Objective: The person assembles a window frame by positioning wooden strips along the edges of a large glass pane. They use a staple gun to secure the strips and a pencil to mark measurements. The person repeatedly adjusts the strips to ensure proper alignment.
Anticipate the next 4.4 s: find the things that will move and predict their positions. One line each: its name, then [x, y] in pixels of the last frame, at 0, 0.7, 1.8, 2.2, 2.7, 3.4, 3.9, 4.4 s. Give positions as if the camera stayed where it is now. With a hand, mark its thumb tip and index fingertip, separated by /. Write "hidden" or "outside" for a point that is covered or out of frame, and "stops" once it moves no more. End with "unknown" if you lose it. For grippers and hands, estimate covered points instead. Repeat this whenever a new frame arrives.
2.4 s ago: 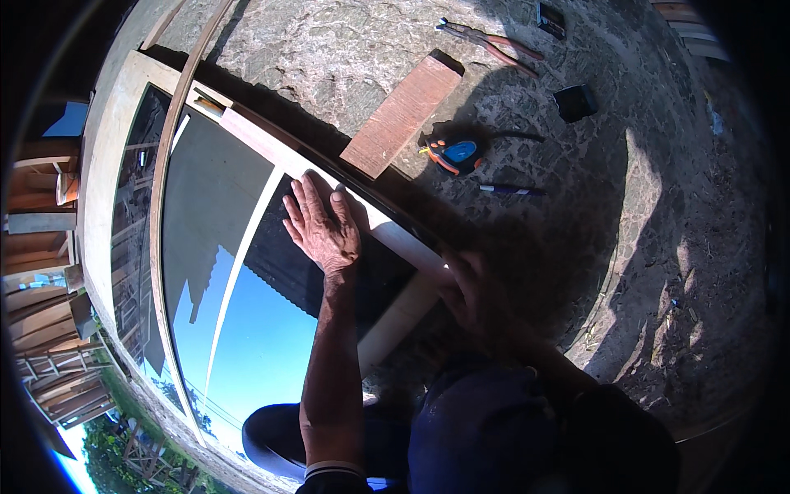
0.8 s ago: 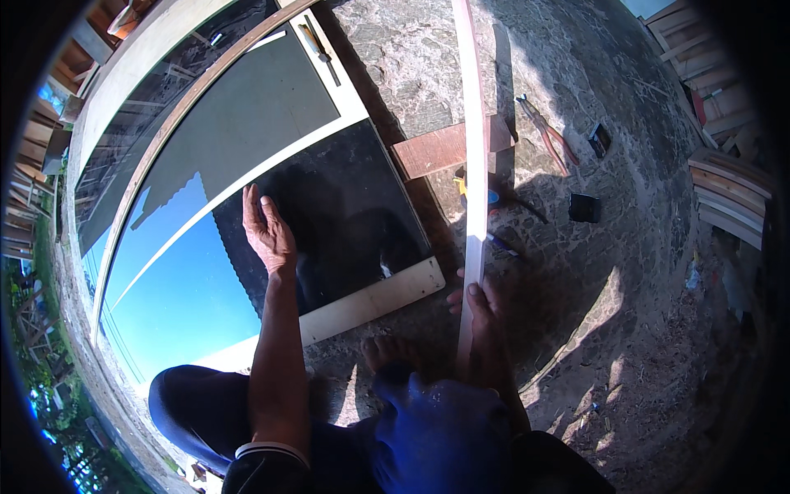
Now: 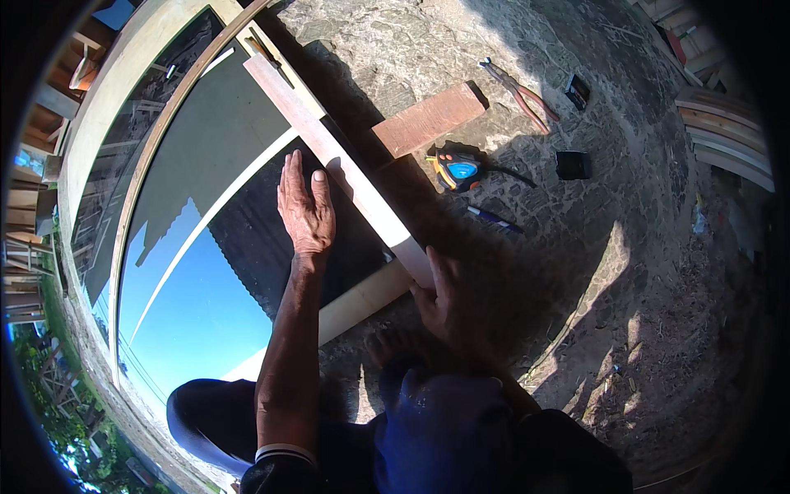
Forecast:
left hand: [320, 175]/[299, 156] [341, 167]/[313, 143] [348, 169]/[320, 144] [348, 169]/[319, 143] unknown

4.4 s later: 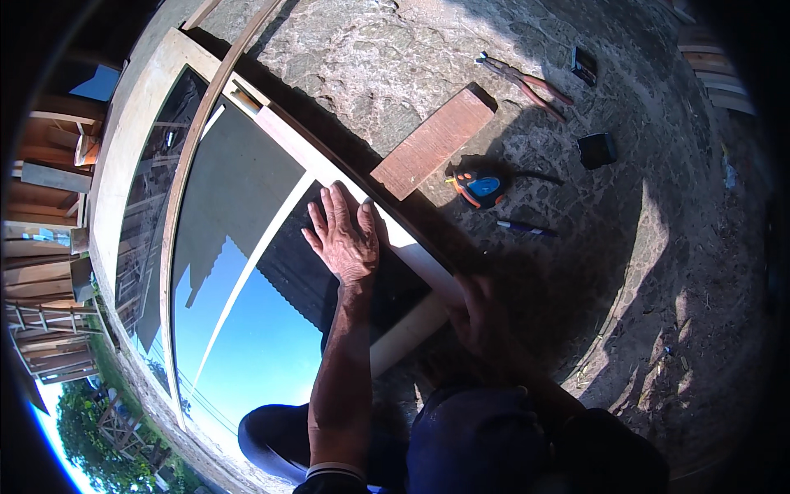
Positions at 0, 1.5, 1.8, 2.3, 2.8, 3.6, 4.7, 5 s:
pale pink wooden strip: [390, 232] [386, 227] [392, 230] [396, 240] [382, 217] [361, 181] [373, 205] [387, 228]
pen-shaped glass cutter: [246, 100] [246, 100] [246, 100] [246, 100] [246, 100] [236, 98] [270, 34] [449, 131]
left hand: [369, 207]/[332, 187] [368, 205]/[335, 182] [401, 235]/[336, 181] [394, 239]/[335, 181] [401, 236]/[340, 181] [389, 218]/[354, 182] [405, 239]/[345, 186] [395, 240]/[336, 182]
right hand: [453, 308]/[461, 274] [455, 307]/[460, 271] [455, 308]/[460, 272] [492, 240]/[492, 224] [502, 100]/[500, 89] [251, 109]/[254, 104] [266, 53]/[272, 37] [448, 159]/[449, 145]

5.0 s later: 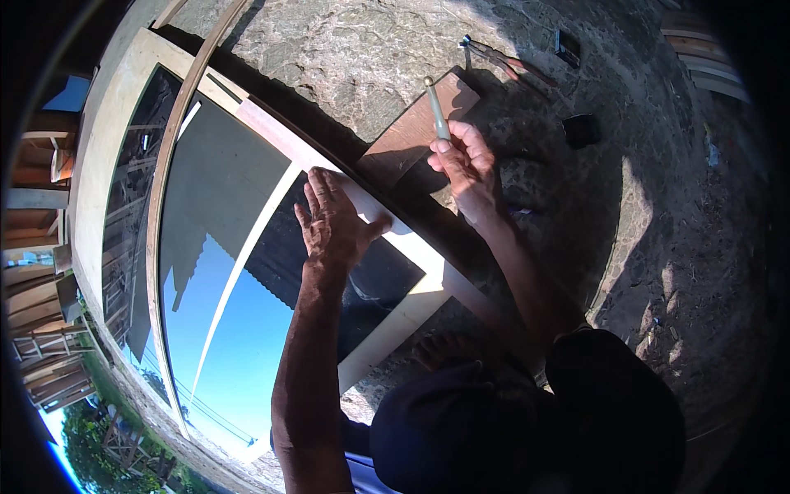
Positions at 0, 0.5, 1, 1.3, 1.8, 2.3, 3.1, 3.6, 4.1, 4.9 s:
pen-shaped glass cutter: [438, 116] [435, 270] [431, 267] [431, 266] [431, 266] [453, 263] [474, 259] [487, 297] [487, 298] [389, 196]
right hand: [437, 143]/[437, 130] [436, 283]/[450, 261] [441, 276]/[447, 264] [441, 274]/[448, 263] [442, 273]/[447, 260] [456, 270]/[463, 246] [484, 267]/[477, 248] [463, 279]/[460, 262] [456, 273]/[456, 258] [363, 183]/[362, 172]

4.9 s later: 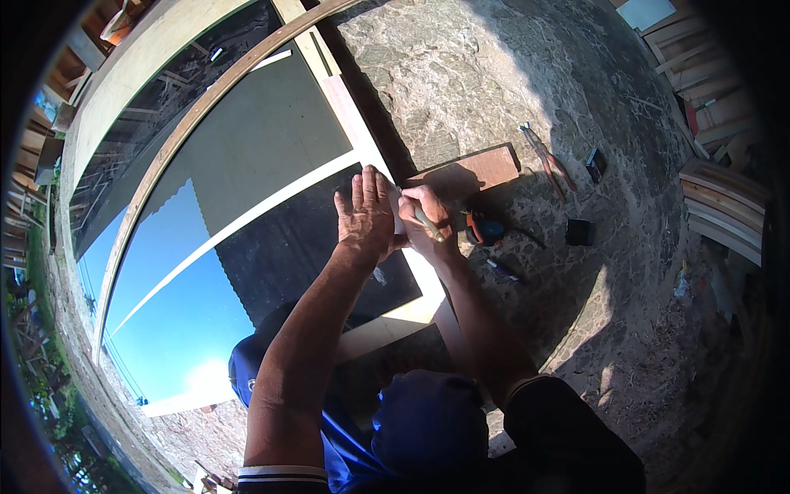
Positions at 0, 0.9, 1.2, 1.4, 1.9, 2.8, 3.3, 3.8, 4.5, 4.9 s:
pale pink wooden strip: [407, 241] [399, 226] [396, 225] [397, 225] [404, 241] [409, 238] [408, 236] [407, 234] [408, 240] [403, 241]
pen-shaped glass cutter: [425, 220] [410, 307] [410, 307] [411, 307] [482, 271] [472, 321] [466, 318] [416, 189] [476, 246] [471, 261]
right hand: [404, 200]/[408, 191] [406, 287]/[431, 253] [407, 287]/[426, 259] [409, 288]/[429, 257] [501, 274]/[482, 249] [450, 302]/[450, 291] [446, 294]/[446, 284] [392, 176]/[394, 166] [456, 217]/[459, 202] [452, 239]/[452, 228]

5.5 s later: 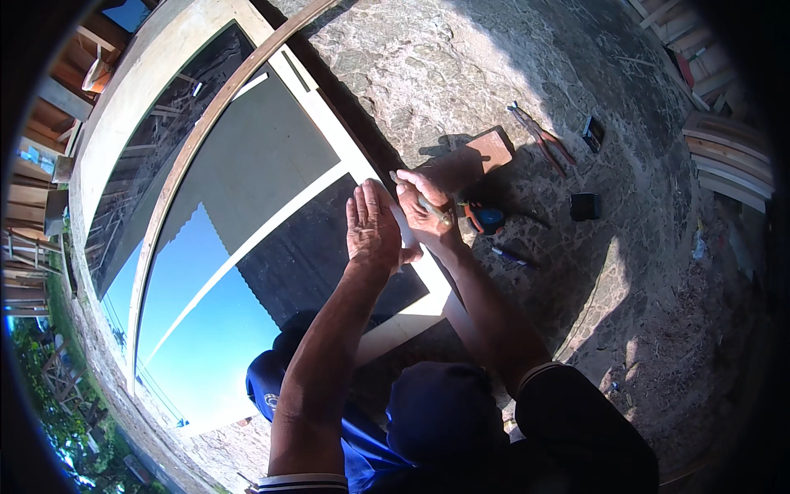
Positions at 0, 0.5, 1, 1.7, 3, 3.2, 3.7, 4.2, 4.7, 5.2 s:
pen-shaped glass cutter: [423, 201] [403, 189] [396, 182] [399, 188] [398, 183] [398, 187] [413, 209] [466, 289] [477, 314] [474, 310]
right hand: [401, 190]/[403, 173] [379, 178]/[380, 164] [376, 171]/[377, 164] [381, 174]/[377, 166] [375, 173]/[377, 167] [378, 175]/[377, 170] [391, 191]/[392, 187] [445, 270]/[441, 263] [461, 299]/[457, 291] [456, 292]/[457, 279]

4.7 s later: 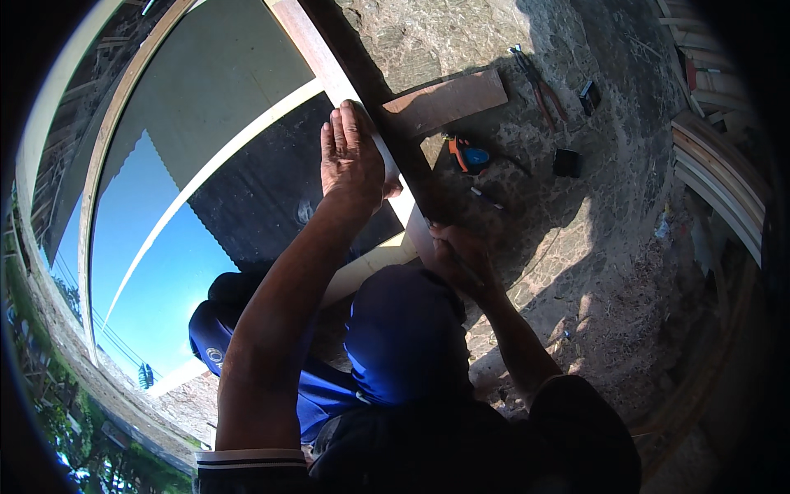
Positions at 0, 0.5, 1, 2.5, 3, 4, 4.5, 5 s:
pale pink wooden strip: [388, 166] [388, 164] [454, 114] [487, 89] stops
pen-shaped glass cutter: [457, 258] [454, 256] [476, 220] [354, 80] [213, 118] [227, 103] stops
red-handled pliers: [538, 84] [538, 84] [538, 84] [538, 84] [538, 84] [528, 76] [534, 84] [505, 45]
right hand: [438, 238]/[434, 230] [432, 231]/[435, 216] [467, 209]/[485, 193] [401, 88]/[375, 70] [231, 109]/[231, 105] [528, 83]/[534, 69] [532, 91]/[537, 82] [513, 56]/[508, 41]

